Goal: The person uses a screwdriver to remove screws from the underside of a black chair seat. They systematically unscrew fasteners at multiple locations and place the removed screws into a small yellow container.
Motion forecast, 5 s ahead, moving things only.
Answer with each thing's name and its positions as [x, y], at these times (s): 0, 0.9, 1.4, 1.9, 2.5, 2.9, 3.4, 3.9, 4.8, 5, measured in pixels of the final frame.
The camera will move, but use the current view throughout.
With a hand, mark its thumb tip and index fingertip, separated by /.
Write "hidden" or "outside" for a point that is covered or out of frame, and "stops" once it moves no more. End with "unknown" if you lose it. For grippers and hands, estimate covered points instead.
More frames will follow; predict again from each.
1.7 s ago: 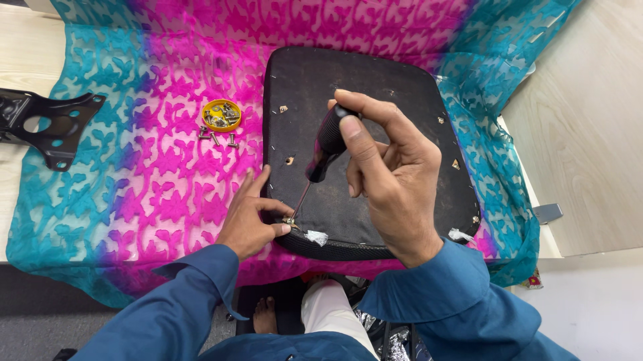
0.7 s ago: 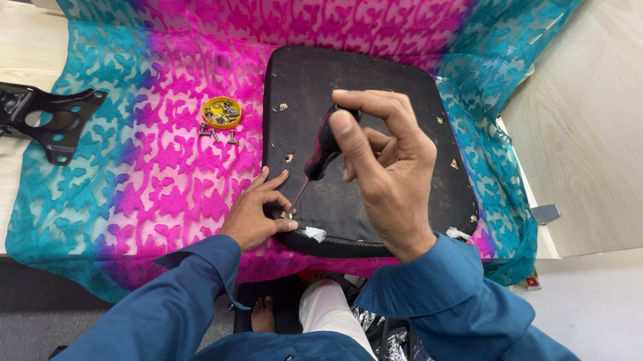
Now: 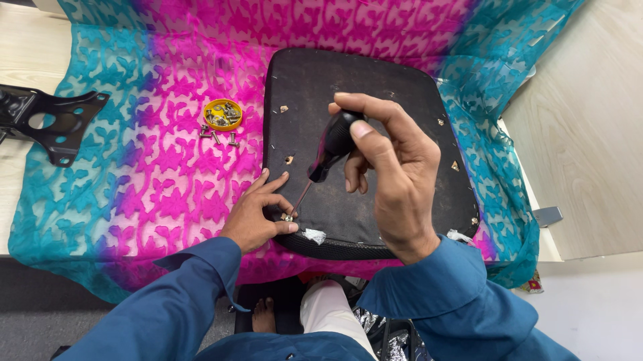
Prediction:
right hand: [362, 132]/[346, 108] [350, 122]/[344, 107] [336, 130]/[338, 107] [350, 131]/[353, 104] [363, 128]/[350, 110] [362, 127]/[348, 110] [345, 130]/[348, 113] [340, 128]/[348, 104] [361, 124]/[359, 92] [353, 122]/[352, 106]

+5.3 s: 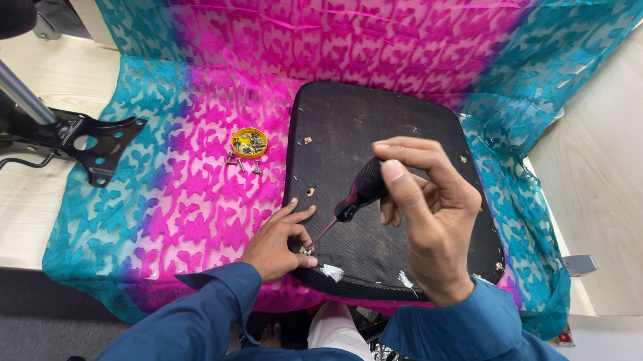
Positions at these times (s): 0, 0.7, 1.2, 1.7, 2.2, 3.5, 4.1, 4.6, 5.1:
right hand: [390, 168]/[382, 154] [391, 175]/[382, 157] [383, 164]/[380, 149] [375, 169]/[381, 149] [392, 175]/[385, 154] [374, 178]/[379, 157] [388, 177]/[389, 148] [391, 175]/[387, 150] [382, 172]/[382, 149]

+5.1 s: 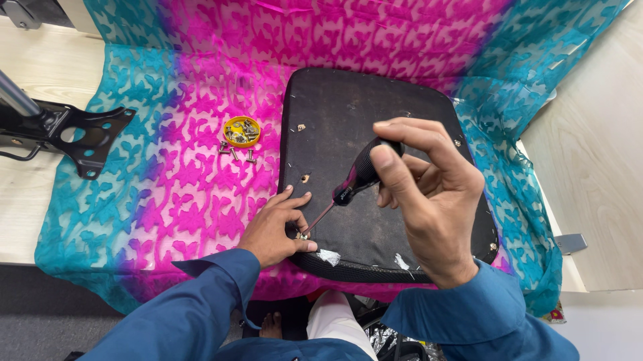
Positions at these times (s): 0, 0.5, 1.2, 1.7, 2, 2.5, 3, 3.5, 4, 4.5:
black-handled screwdriver with dark shaft: [349, 187] [352, 190] [353, 183] [345, 189] [342, 185] [348, 183] [400, 164] [394, 164] [396, 162] [407, 163]
small silver screw: [303, 237] [304, 236] [304, 235] [305, 236] [301, 232] [298, 232] [302, 232] [287, 208] [273, 187] [262, 168]
left hand: [315, 251]/[301, 241] [315, 250]/[299, 240] [316, 249]/[299, 238] [317, 251]/[300, 239] [316, 251]/[300, 240] [317, 251]/[304, 243] [315, 248]/[302, 235] [316, 238]/[301, 233] [311, 211]/[300, 214] [277, 168]/[270, 169]
right hand: [380, 152]/[380, 129] [379, 156]/[383, 133] [396, 159]/[391, 130] [369, 160]/[376, 133] [379, 160]/[371, 140] [349, 179]/[365, 130] [399, 149]/[418, 114] [391, 149]/[408, 116] [394, 146]/[412, 112] [406, 148]/[428, 112]

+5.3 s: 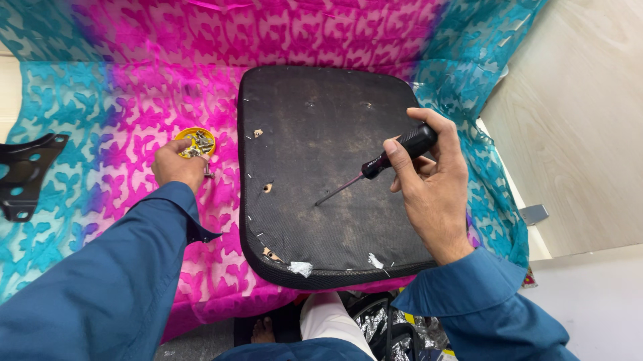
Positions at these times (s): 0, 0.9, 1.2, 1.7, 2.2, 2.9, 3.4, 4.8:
black-handled screwdriver with dark shaft: [378, 164] [367, 162] [375, 160] [440, 130] [507, 100] [523, 109] [484, 80] [467, 68]
left hand: [205, 157]/[188, 143] [276, 195]/[271, 172] [281, 182]/[271, 168] [304, 145]/[298, 140] [396, 164]/[390, 138] [398, 168]/[396, 128] [401, 165]/[397, 128] [397, 173]/[399, 131]
right hand: [388, 145]/[413, 112] [366, 147]/[399, 105] [379, 149]/[411, 111] [446, 112]/[493, 77] [513, 84]/[559, 55] [535, 94]/[574, 80] [498, 63]/[529, 53] [466, 54]/[497, 33]

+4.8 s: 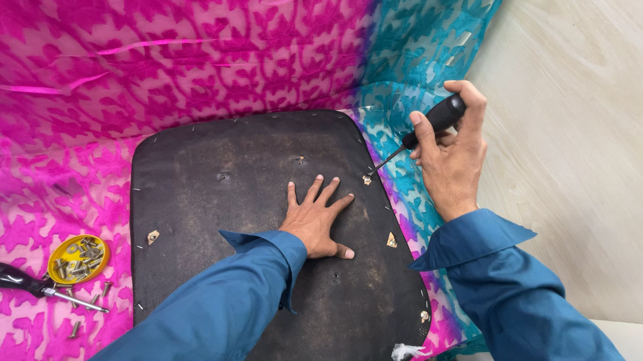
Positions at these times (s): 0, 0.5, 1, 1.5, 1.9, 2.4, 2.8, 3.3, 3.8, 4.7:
right hand: [412, 116]/[451, 87] [412, 110]/[447, 80] [414, 114]/[448, 82] [414, 111]/[445, 77] [412, 107]/[444, 79] [443, 95]/[455, 74] [449, 93]/[452, 78] [433, 94]/[433, 77] [434, 87]/[440, 73] [429, 85]/[436, 76]

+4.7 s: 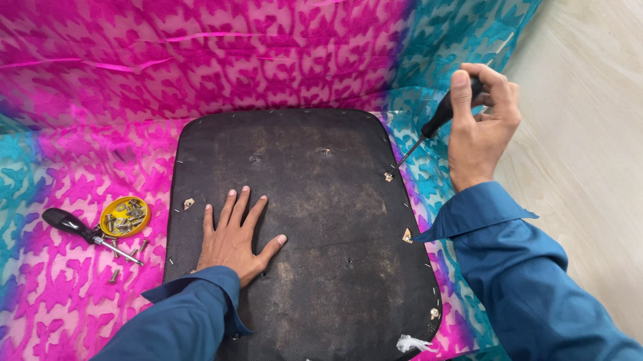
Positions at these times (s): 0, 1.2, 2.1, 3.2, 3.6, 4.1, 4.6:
right hand: [457, 77]/[464, 69] [466, 75]/[470, 55] [446, 71]/[452, 58] [459, 75]/[466, 56] [457, 73]/[467, 57] [459, 77]/[474, 58] [468, 76]/[477, 58]

